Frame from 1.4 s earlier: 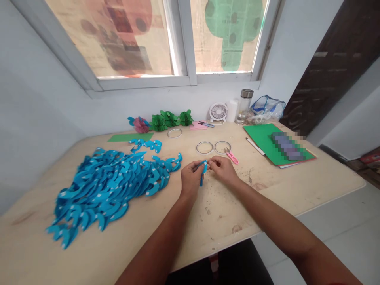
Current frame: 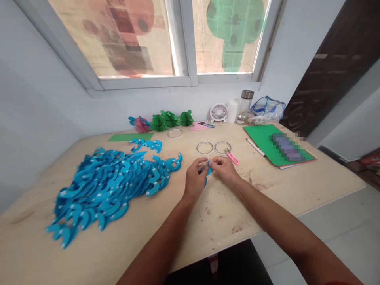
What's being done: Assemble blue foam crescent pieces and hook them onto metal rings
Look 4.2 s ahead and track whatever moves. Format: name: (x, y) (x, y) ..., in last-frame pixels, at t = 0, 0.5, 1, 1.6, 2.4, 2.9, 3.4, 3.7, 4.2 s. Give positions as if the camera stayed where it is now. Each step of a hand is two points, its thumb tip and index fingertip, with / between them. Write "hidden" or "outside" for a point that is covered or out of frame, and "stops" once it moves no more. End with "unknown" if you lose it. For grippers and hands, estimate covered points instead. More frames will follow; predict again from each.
blue foam crescent assembly: (208, 169) (208, 169) (209, 170) (208, 170) (203, 170) (208, 164) (204, 162) stops
left hand: (211, 166)/(209, 160) (210, 167)/(208, 161) (210, 169)/(210, 161) (210, 169)/(211, 160) (206, 163)/(196, 155) (208, 167)/(203, 157) (208, 165)/(204, 159) (206, 164)/(206, 162) (206, 165)/(205, 163)
right hand: (208, 163)/(211, 168) (209, 162)/(210, 166) (211, 160)/(211, 161) (211, 160)/(213, 163) (208, 162)/(203, 164) (214, 155)/(210, 157) (211, 158)/(207, 161) stops

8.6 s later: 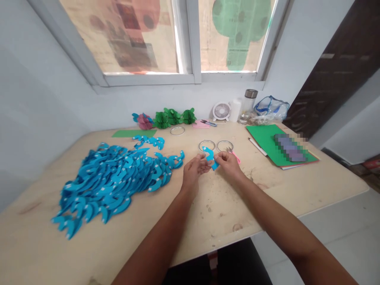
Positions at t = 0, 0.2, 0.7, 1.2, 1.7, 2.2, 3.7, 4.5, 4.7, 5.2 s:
blue foam crescent assembly: (210, 158) (210, 160) (213, 166) stops
blue foam crescent piece: (180, 160) (180, 160) (180, 160) (180, 160) (180, 160) (180, 160) (179, 158) (207, 170) (207, 171) (208, 174)
left hand: (208, 159)/(208, 157) (210, 161)/(209, 161) (213, 166)/(213, 167) (208, 163)/(206, 165) (205, 161)/(211, 166) (206, 165)/(209, 162) (181, 167)/(181, 161) (206, 177)/(206, 166) (206, 179)/(206, 169) (208, 162)/(210, 158)
right hand: (214, 157)/(215, 161) (212, 158)/(214, 163) (211, 161)/(212, 163) (211, 161)/(213, 164) (208, 162)/(211, 165) (206, 164)/(210, 166) (209, 163)/(208, 167) (212, 158)/(210, 162) (212, 158)/(211, 162) (210, 160)/(209, 164)

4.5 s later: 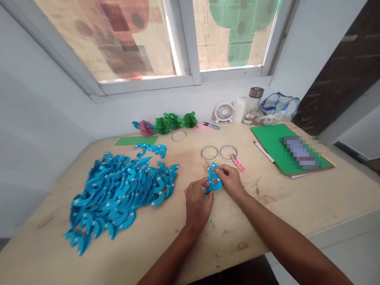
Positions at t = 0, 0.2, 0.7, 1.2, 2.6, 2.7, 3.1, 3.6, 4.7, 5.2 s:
blue foam crescent piece: (210, 184) (210, 184) (211, 189) (209, 188) (206, 194) stops
left hand: (209, 192)/(209, 181) (209, 193)/(209, 183) (211, 176)/(213, 171) (210, 173)/(211, 171) (206, 173)/(208, 173) (205, 172)/(207, 171) (207, 173)/(208, 175) (209, 176)/(211, 177) (211, 178)/(213, 179) (211, 177)/(213, 178)
right hand: (215, 170)/(214, 174) (215, 170)/(215, 173) (213, 172)/(212, 175) (213, 176)/(208, 176) (211, 176)/(207, 176) (211, 175)/(207, 175) (211, 176)/(209, 178) (213, 178)/(211, 180) stops

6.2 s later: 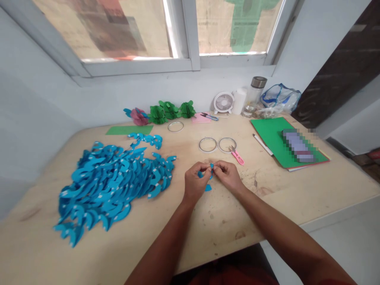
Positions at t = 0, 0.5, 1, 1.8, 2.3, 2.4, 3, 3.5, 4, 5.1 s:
blue foam crescent assembly: (212, 171) (211, 170) (212, 170) (210, 165) (207, 165) (207, 165) (207, 163) (208, 163) stops
left hand: (210, 170)/(212, 171) (207, 167)/(208, 168) (201, 163)/(202, 165) (209, 165)/(208, 165) (206, 165)/(203, 163) (206, 165)/(203, 163) (209, 166)/(204, 162) (210, 168)/(207, 164) (209, 168)/(204, 163) (211, 167)/(210, 167)
right hand: (214, 169)/(213, 173) (215, 169)/(213, 172) (219, 164)/(216, 164) (215, 165)/(213, 168) (217, 166)/(213, 167) (217, 165)/(214, 166) (213, 169)/(211, 171) (213, 169)/(214, 174) stops

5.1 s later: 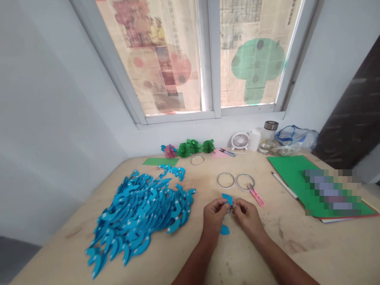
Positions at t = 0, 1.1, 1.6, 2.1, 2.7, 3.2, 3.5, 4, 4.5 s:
left hand: (230, 204)/(229, 204) (229, 204)/(225, 197) stops

